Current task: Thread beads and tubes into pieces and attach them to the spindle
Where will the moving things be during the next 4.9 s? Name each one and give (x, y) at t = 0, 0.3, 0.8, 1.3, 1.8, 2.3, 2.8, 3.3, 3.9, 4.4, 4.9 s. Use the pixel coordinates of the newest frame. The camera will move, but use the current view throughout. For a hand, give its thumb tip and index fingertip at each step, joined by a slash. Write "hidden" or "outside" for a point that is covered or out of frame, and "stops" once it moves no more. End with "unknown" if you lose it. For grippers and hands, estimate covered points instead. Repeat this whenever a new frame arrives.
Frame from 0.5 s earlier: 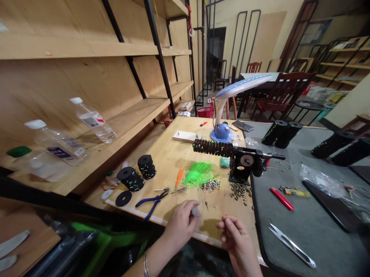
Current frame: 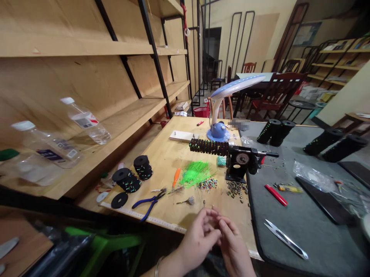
silver thread snips: (287, 239) (287, 239) (274, 229) (252, 239) (228, 237) (228, 236) (226, 237) (271, 228) (282, 235) stops
thin line with small beads and tube: (219, 220) (221, 229) (217, 228) (216, 230) (215, 233) (217, 233) (217, 234) (197, 214) (195, 206) (192, 202) (190, 203)
left hand: (219, 229)/(218, 219) (221, 226)/(218, 231) (216, 227)/(218, 235) (213, 230)/(216, 237) (211, 233)/(215, 239) (212, 233)/(216, 239) (212, 235)/(216, 240) (197, 213)/(196, 219) (195, 204)/(194, 208) (193, 200)/(191, 204) (191, 200)/(189, 205)
right hand: (220, 220)/(217, 220) (233, 220)/(230, 220) (279, 243)/(276, 236) (253, 240)/(251, 241) (228, 242)/(229, 255) (227, 239)/(231, 255) (226, 237)/(232, 257) (263, 232)/(266, 219) (209, 254)/(214, 217) (187, 259)/(184, 228) outside/(171, 256)

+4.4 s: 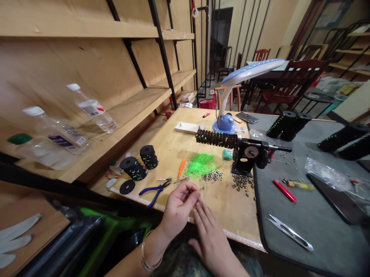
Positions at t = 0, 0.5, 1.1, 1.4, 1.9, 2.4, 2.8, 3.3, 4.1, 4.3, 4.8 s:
thin line with small beads and tube: (199, 193) (197, 193) (194, 213) (192, 222) (185, 215) (186, 226) (182, 215) (182, 214) (192, 220) (195, 221) (196, 220)
left hand: (200, 191)/(197, 194) (198, 191)/(196, 196) (194, 209)/(192, 217) (191, 211)/(189, 219) (168, 204)/(168, 210) (177, 243)/(184, 240) (176, 243)/(178, 230) (179, 240)/(179, 221) (179, 233)/(182, 216) stops
right hand: (192, 245)/(190, 216) (181, 261)/(176, 241) (197, 222)/(191, 215) (196, 229)/(191, 233) (201, 220)/(200, 226) (189, 215)/(190, 222) (186, 215)/(189, 221) (186, 216)/(189, 224) (207, 221)/(210, 231) (213, 220)/(212, 227) (213, 220)/(214, 228)

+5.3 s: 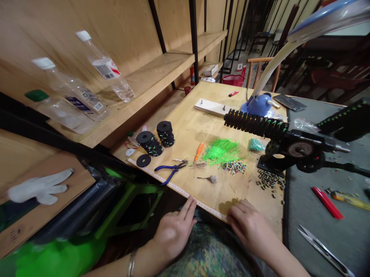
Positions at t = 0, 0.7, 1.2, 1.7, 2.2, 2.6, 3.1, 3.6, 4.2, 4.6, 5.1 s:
thin line with small beads and tube: (212, 210) (213, 210) (212, 210) (217, 214) (233, 214) (234, 211) (241, 212) (245, 212) (248, 207) stops
left hand: (193, 217)/(196, 202) (193, 216)/(194, 201) (192, 216)/(195, 202) (202, 214)/(208, 202) (224, 211)/(221, 215) (222, 206)/(218, 211) (241, 219)/(241, 201) (247, 214)/(239, 213) (238, 211)/(237, 214) (251, 209)/(246, 210) (244, 209)/(244, 210)
right hand: (230, 213)/(231, 222) (233, 215)/(236, 226) (230, 213)/(232, 223) (237, 213)/(236, 222) (242, 215)/(235, 217) (245, 211)/(239, 211) (249, 213)/(235, 200) (254, 207)/(238, 200) (263, 202)/(248, 197) (261, 201)/(247, 197) (265, 199)/(250, 194)

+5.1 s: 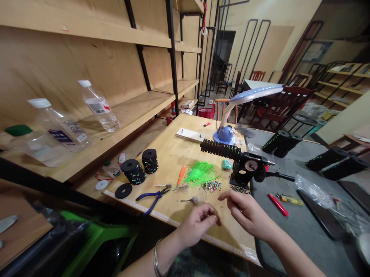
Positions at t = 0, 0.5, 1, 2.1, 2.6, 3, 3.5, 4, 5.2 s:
thin line with small beads and tube: (221, 215) (223, 214) (225, 213) (223, 212) (222, 203) (225, 201) (226, 197) (224, 197) (221, 201)
left hand: (219, 217)/(220, 219) (219, 218)/(216, 225) (228, 213)/(223, 216) (222, 215)/(219, 220) (218, 210)/(217, 211) (225, 209)/(225, 200) (227, 200)/(225, 201) (222, 203)/(219, 206) (221, 209)/(216, 216)
right hand: (231, 204)/(221, 202) (233, 205)/(222, 203) (232, 206)/(222, 204) (231, 204)/(221, 202) (237, 199)/(221, 191) (233, 197)/(220, 192) (230, 194)/(229, 200) (230, 191)/(231, 202) (229, 191)/(227, 199)

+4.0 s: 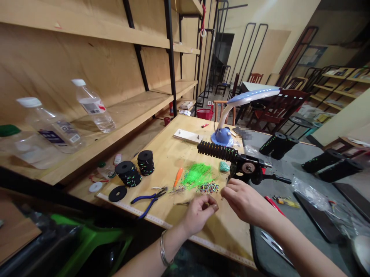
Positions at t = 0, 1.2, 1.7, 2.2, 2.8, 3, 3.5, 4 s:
thin line with small beads and tube: (221, 200) (218, 204) hidden hidden (216, 161) (218, 158) (217, 160) (217, 167)
left hand: (218, 206)/(216, 209) (217, 213)/(213, 220) unknown
right hand: (227, 194)/(228, 206) (225, 194)/(223, 202) (283, 185)/(282, 172) (280, 174)/(272, 166) (265, 180)/(256, 176) (265, 183)/(256, 179) (264, 186)/(257, 183) (264, 189)/(257, 185)

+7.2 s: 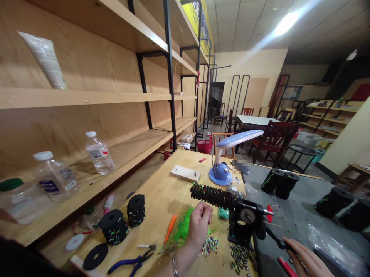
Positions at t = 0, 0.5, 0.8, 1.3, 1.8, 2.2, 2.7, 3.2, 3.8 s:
tiny dark tube piece: hidden hidden hidden hidden hidden (218, 246) (221, 218) (213, 203) (212, 203)

